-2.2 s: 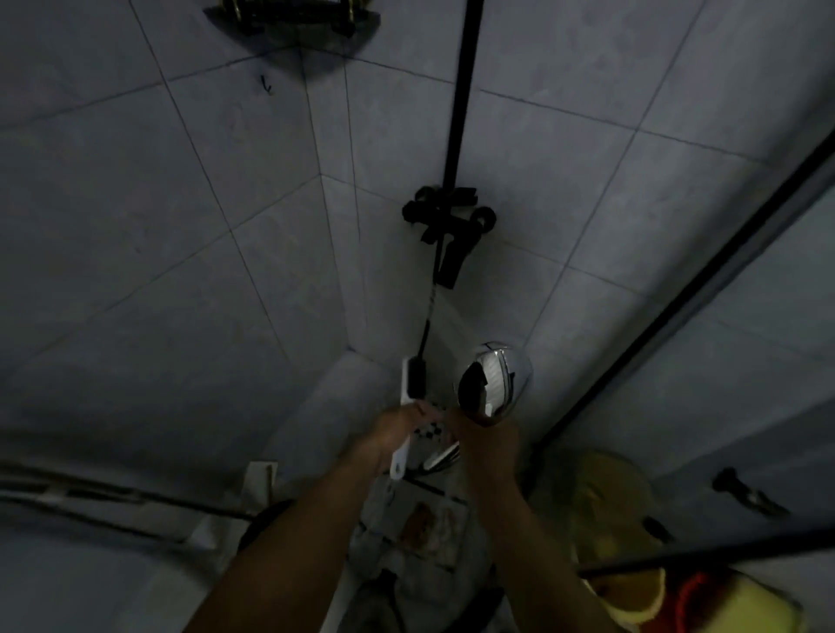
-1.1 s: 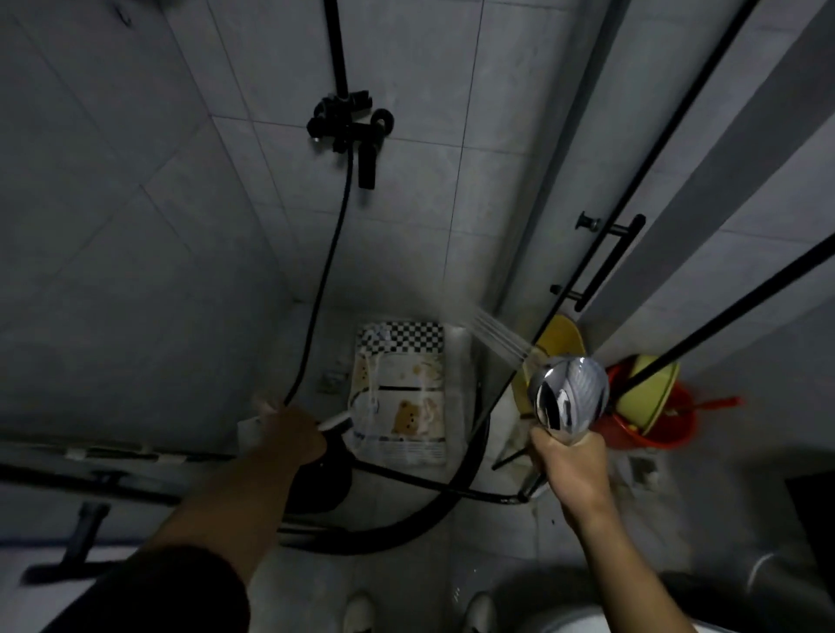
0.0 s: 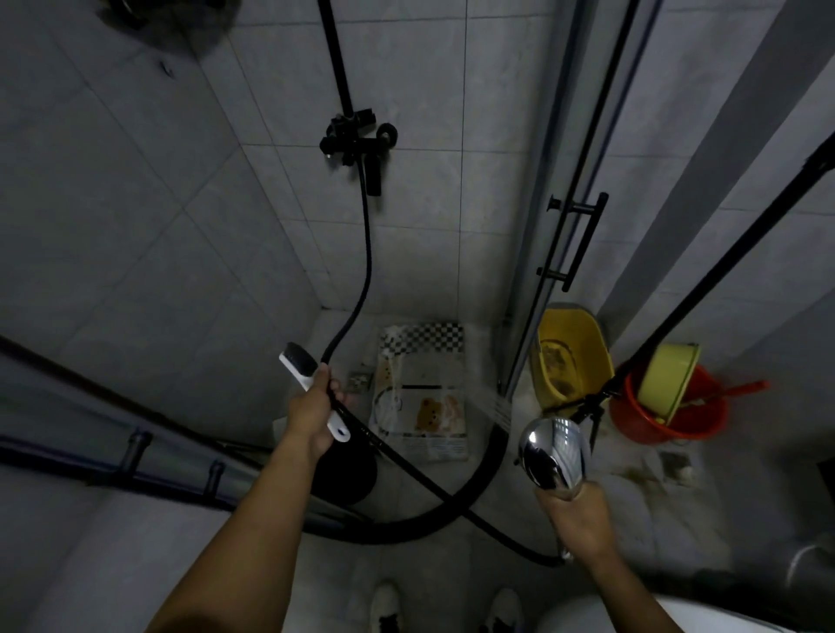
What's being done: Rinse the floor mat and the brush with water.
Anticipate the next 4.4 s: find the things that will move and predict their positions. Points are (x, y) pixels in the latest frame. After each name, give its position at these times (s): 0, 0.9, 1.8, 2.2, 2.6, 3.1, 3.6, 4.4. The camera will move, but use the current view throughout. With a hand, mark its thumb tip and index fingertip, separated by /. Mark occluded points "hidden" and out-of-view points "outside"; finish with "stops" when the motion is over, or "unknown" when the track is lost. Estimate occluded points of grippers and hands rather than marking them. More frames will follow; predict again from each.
chrome handheld shower head with black hose: (553, 457) (531, 469) (520, 468) (517, 471) (517, 475) (514, 483) (512, 486) (513, 493)
white scrub brush with dark bristles: (313, 389) (288, 399) (297, 406) (298, 411) (304, 427) (307, 442) (311, 446) (314, 449)
left hand: (327, 366)/(332, 379) (309, 373)/(304, 399) (318, 376)/(315, 405) (318, 383)/(316, 410) (324, 401)/(320, 426) (328, 424)/(323, 449) (330, 431)/(325, 453) (336, 428)/(329, 454)
right hand: (538, 493)/(561, 507) (522, 509)/(540, 520) (514, 511)/(530, 520) (511, 512)/(530, 522) (512, 516)/(528, 528) (512, 527)/(524, 537) (512, 533)/(521, 542) (512, 538)/(519, 545)

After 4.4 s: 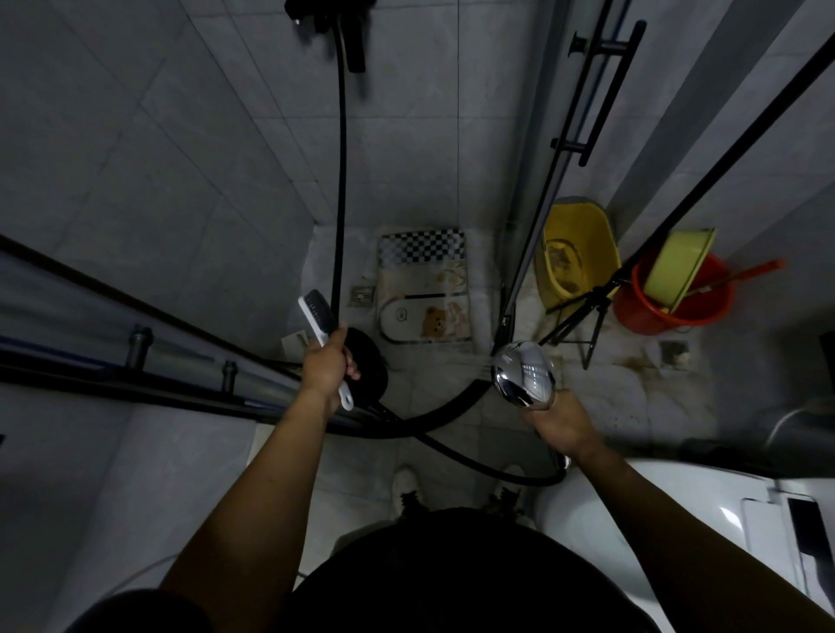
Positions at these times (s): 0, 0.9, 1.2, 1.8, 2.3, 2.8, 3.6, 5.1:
chrome handheld shower head with black hose: (524, 376) (517, 385) (519, 385) (523, 388) (515, 388) (525, 386) (520, 368) (511, 362)
white scrub brush with dark bristles: (325, 347) (340, 358) (339, 361) (349, 361) (343, 364) (345, 365) (341, 357) (333, 359)
left hand: (345, 327)/(341, 351) (359, 336)/(357, 357) (357, 336)/(354, 358) (367, 335)/(364, 357) (363, 335)/(362, 358) (364, 338)/(361, 359) (362, 332)/(358, 353) (351, 330)/(349, 353)
right hand: (524, 416)/(532, 420) (520, 423)/(530, 428) (526, 420)/(531, 429) (528, 427)/(538, 437) (520, 426)/(527, 433) (527, 424)/(539, 436) (521, 403)/(535, 420) (515, 399)/(528, 409)

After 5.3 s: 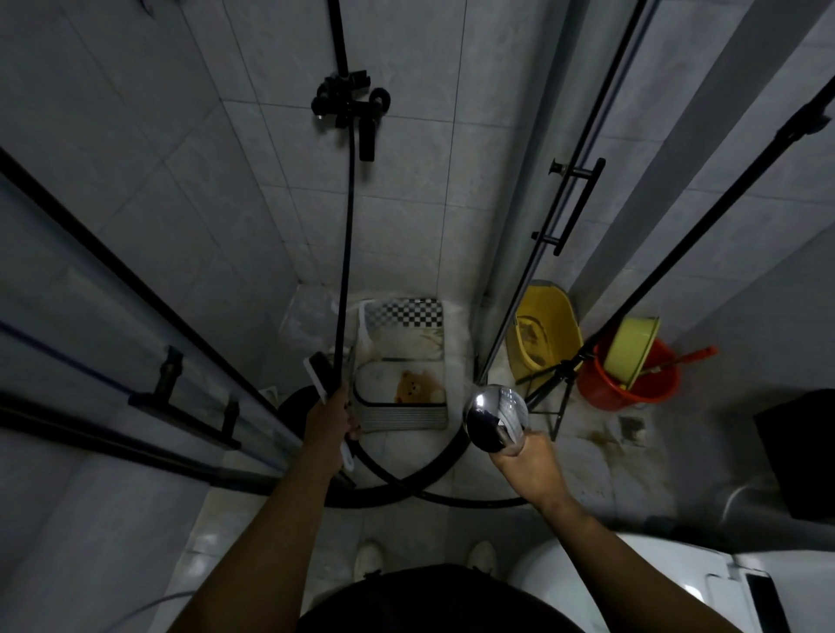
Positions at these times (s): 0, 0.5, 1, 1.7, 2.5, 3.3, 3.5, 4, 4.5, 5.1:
chrome handheld shower head with black hose: (496, 420) (494, 420) (502, 419) (506, 420) (513, 417) (509, 418) (509, 421) (510, 427) (513, 438) (580, 465)
white scrub brush with dark bristles: (329, 409) (326, 410) (329, 410) (332, 412) (328, 420) (312, 421) (314, 422) (318, 423) stops
left hand: (349, 381)/(349, 401) (345, 384)/(346, 403) (349, 384)/(347, 405) (352, 382)/(351, 405) (348, 387)/(350, 410) (333, 390)/(331, 413) (336, 392)/(334, 415) (340, 393)/(339, 417) (344, 393)/(345, 415) (346, 396)/(348, 416)
right hand: (496, 457)/(512, 467) (491, 455)/(510, 466) (500, 455)/(518, 470) (504, 458)/(516, 478) (500, 452)/(516, 468) (499, 456)/(509, 468) (502, 462)/(511, 472) (506, 470)/(515, 476) (506, 479)/(518, 488) (542, 491)/(546, 503)

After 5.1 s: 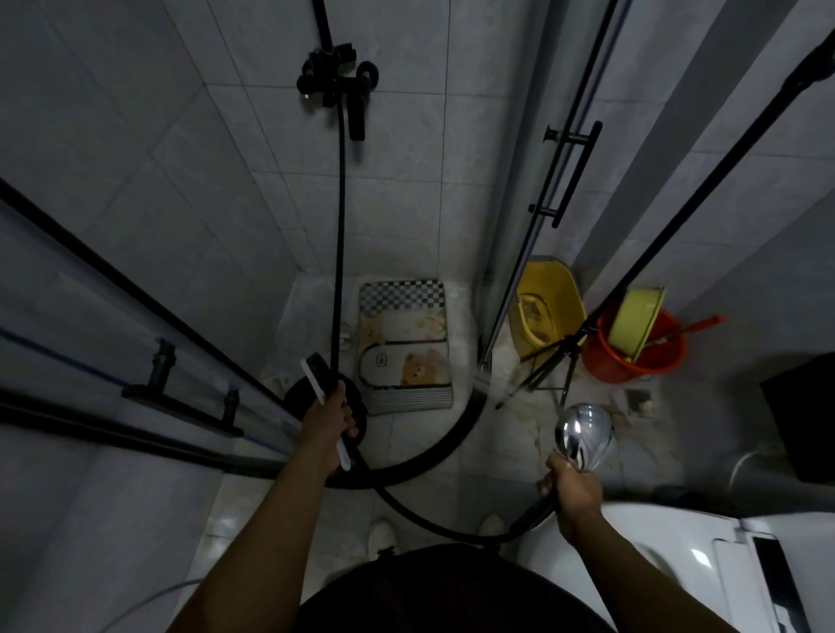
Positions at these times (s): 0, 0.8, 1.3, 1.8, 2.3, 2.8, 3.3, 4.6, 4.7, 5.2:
chrome handheld shower head with black hose: (583, 439) (605, 451) (606, 443) (597, 441) (570, 435) (579, 436) (563, 436) (557, 446) (559, 447) (575, 449)
right hand: (546, 466)/(550, 477) (556, 462)/(562, 467) (554, 453)/(561, 460) (547, 454)/(552, 460) (530, 461)/(532, 467) (533, 460)/(541, 466) (530, 469)/(534, 473) (531, 481)/(535, 487) (531, 483)/(536, 489) (540, 478)/(541, 489)

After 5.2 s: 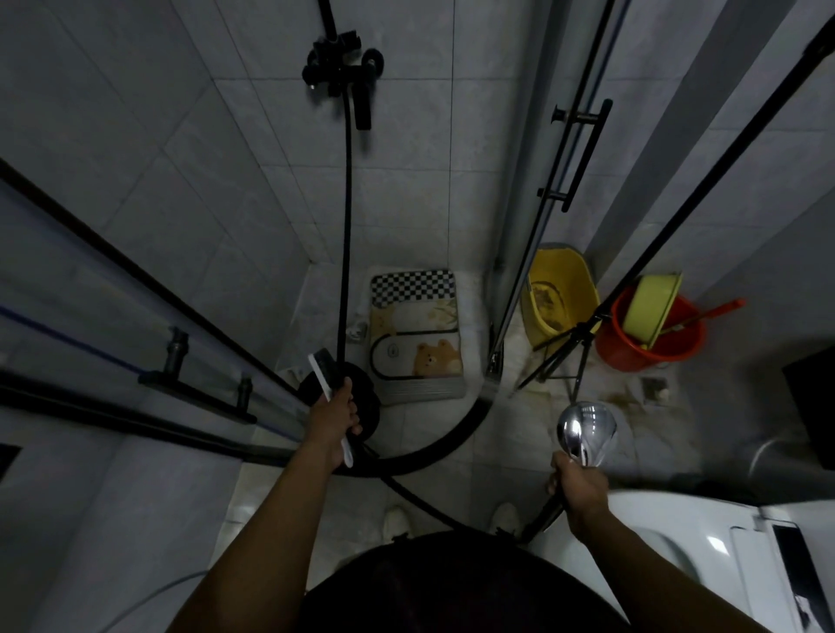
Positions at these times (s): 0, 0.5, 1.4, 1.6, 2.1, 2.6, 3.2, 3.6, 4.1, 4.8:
chrome handheld shower head with black hose: (586, 435) (585, 429) (550, 410) (543, 409) (552, 406) (556, 406) (553, 414) (543, 419) stops
right hand: (551, 464)/(552, 474) (551, 458)/(549, 466) (523, 441)/(521, 457) (519, 444)/(518, 463) (523, 442)/(520, 456) (527, 439)/(526, 452) (530, 447)/(529, 465) (523, 453)/(526, 472) (529, 452)/(529, 468) (523, 456)/(528, 469)

